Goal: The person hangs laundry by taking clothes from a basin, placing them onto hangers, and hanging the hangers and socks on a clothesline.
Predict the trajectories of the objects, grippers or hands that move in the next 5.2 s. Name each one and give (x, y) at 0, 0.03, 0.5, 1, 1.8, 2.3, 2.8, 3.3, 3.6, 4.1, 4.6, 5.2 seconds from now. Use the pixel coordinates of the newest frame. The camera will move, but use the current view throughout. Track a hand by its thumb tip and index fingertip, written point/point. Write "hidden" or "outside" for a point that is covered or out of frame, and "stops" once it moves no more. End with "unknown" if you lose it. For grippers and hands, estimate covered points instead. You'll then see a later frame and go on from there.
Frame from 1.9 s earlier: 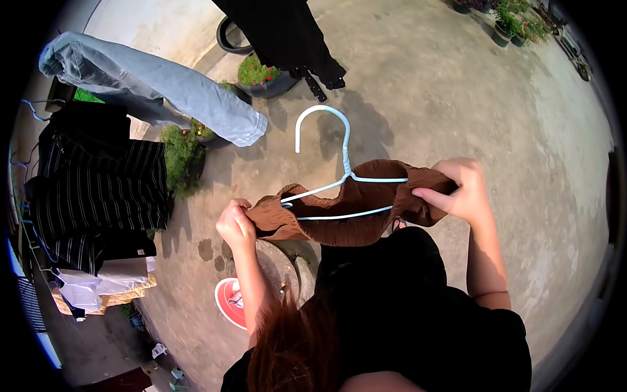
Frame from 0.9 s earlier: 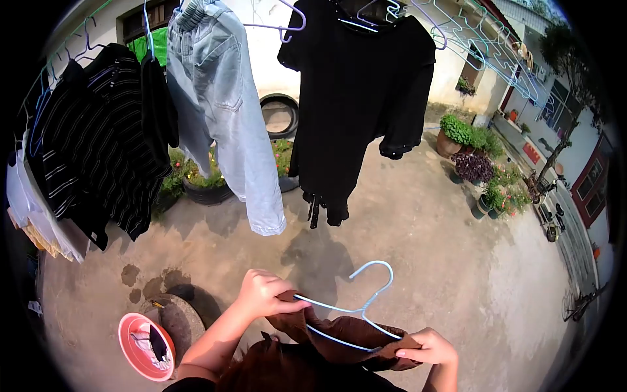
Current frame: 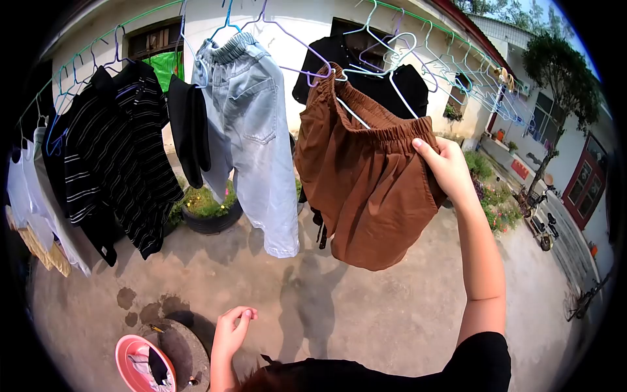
brown shorts: (370, 181) (365, 173) (325, 107) (341, 151) stops
light blue hanger: (386, 80) (381, 71) (329, 16) (352, 30) stops
pale pink underwear: (140, 366) (140, 366) (140, 366) (140, 366) (140, 366) (140, 366) (152, 390) (154, 389) (135, 377) (94, 376) (95, 383) (98, 350)
left hand: (249, 312)/(252, 313) (243, 314)/(247, 316) (199, 337)/(205, 338) (205, 359)/(211, 360) outside outside outside outside outside outside unknown
right hand: (415, 142)/(415, 151) (410, 129)/(412, 140) (326, 43)/(345, 49) (361, 176)/(363, 149) (192, 385)/(188, 384) (149, 382)/(150, 383) (155, 387)/(151, 387) (155, 383)/(152, 381) (124, 366)/(126, 367) (74, 361)/(78, 366) (80, 358)/(82, 359) (110, 335)/(105, 327)

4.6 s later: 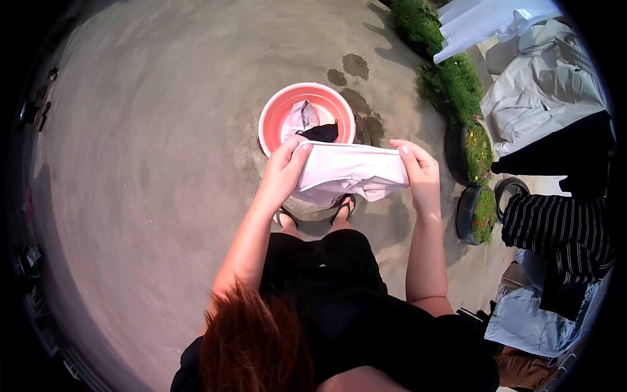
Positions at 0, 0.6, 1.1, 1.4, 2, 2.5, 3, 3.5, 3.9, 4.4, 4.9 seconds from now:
pale pink underwear: (351, 170) (439, 205) (486, 276) (455, 311) (432, 318) (433, 313) (419, 318) (428, 349) (432, 361) (441, 380) (454, 373)
left hand: (308, 146)/(314, 150) (455, 210)/(469, 180) (492, 304)/(514, 277) (466, 297)/(470, 273) (447, 328)/(450, 321) (452, 345)/(462, 323) (397, 284)/(401, 272) (420, 363)/(440, 348) (417, 378)/(446, 363) (458, 368)/(468, 366) (465, 371)/(465, 372)
right hand: (402, 149)/(393, 142) (452, 212)/(459, 201) (475, 280)/(472, 269) (485, 308)/(482, 302) (454, 311)/(445, 305) (405, 313)/(400, 307) (449, 342)/(456, 322) (417, 349)/(438, 334) (419, 377)/(433, 358) (447, 389)/(454, 380) unknown

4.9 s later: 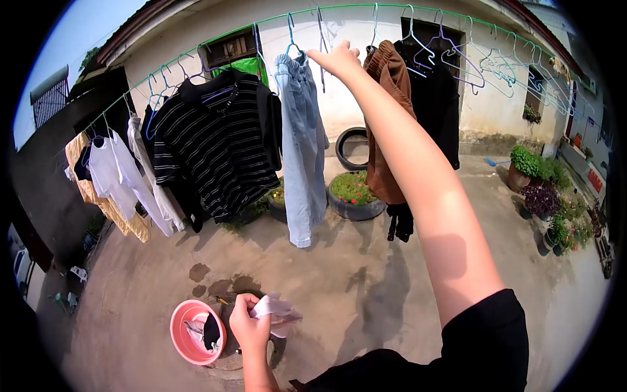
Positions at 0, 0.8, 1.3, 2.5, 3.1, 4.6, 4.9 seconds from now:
pale pink underwear: (276, 315) (232, 320) (228, 302) (228, 327) (222, 333) (250, 326) (252, 326)
purple hanger: (322, 51) (367, 105) (296, 301) (241, 302) (201, 312) (235, 321) (245, 300)
left hand: (264, 303)/(255, 304) (220, 301)/(211, 303) (218, 274)/(208, 276) (227, 295)/(215, 305) (184, 309)/(182, 319) (230, 319)/(225, 325) (208, 320)/(201, 318)
right hand: (309, 56)/(348, 46) (395, 210)/(361, 171) (336, 347)/(318, 333) (252, 350)/(238, 326) (285, 328)/(284, 324) (281, 304)/(271, 297) (286, 287)/(283, 285)

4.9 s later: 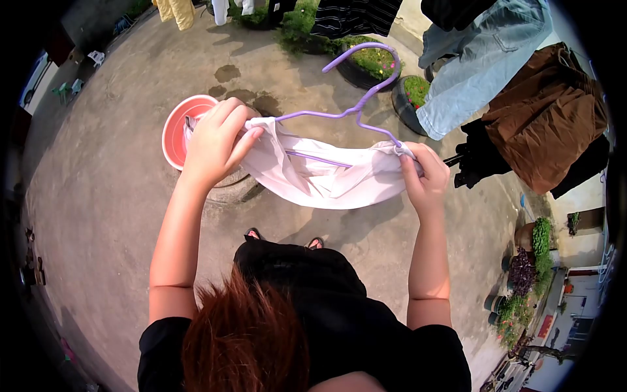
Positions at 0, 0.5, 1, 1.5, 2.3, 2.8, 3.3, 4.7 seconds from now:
pale pink underwear: (325, 174) (333, 179) (498, 239) hidden hidden hidden hidden hidden
purple hanger: (338, 132) (365, 136) (427, 191) (583, 185) hidden hidden hidden hidden
left hand: (259, 130)/(246, 122) (257, 124)/(236, 128) (335, 157)/(332, 120) (374, 159)/(380, 151) (241, 170)/(250, 174) (191, 156)/(198, 158) (174, 166)/(179, 169) (159, 194)/(162, 194)
right hand: (402, 153)/(403, 148) (425, 171)/(427, 162) (477, 263)/(476, 252) (572, 272)/(572, 260) unknown

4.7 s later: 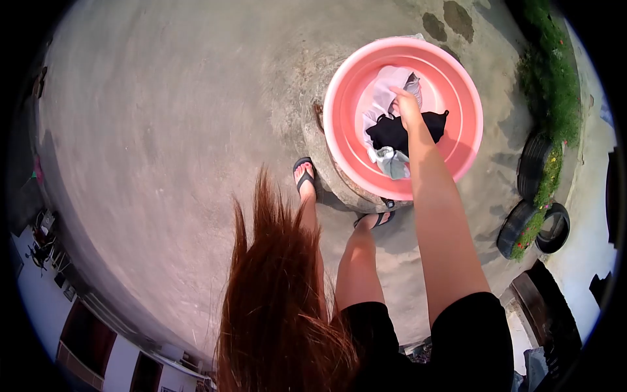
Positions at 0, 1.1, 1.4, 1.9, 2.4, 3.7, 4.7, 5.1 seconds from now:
pale lilac bra: (395, 90) hidden outside (442, 376) outside outside hidden hidden
left hand: (297, 261)/(301, 256) (486, 348)/(513, 337) (390, 245)/(422, 223) (236, 256)/(246, 239) (163, 285)/(160, 261) unknown

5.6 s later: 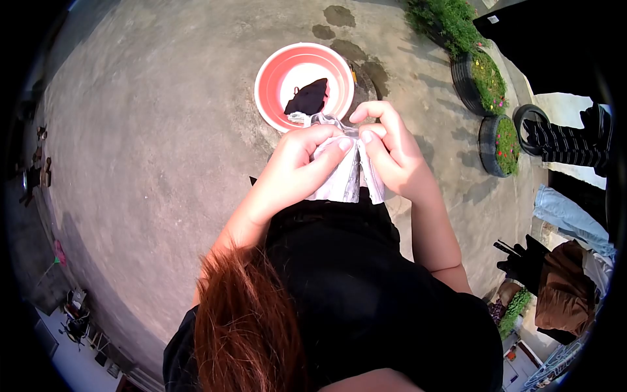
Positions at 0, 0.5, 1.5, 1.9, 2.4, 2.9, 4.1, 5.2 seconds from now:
pale lilac bra: (344, 167) (346, 162) (345, 174) (342, 177) (343, 181) (339, 178) (306, 188) (395, 300)
left hand: (348, 149)/(349, 151) (344, 160)/(343, 148) (341, 190)/(341, 160) (338, 196)/(346, 157) (338, 204)/(347, 163) (340, 203)/(350, 164) (297, 178)/(286, 176) (406, 280)/(405, 281)
right hand: (364, 144)/(356, 121) (371, 165)/(346, 116) (364, 182)/(336, 137) (360, 184)/(333, 135) (363, 204)/(331, 141) (360, 195)/(331, 138) (336, 199)/(339, 198) (409, 321)/(404, 313)

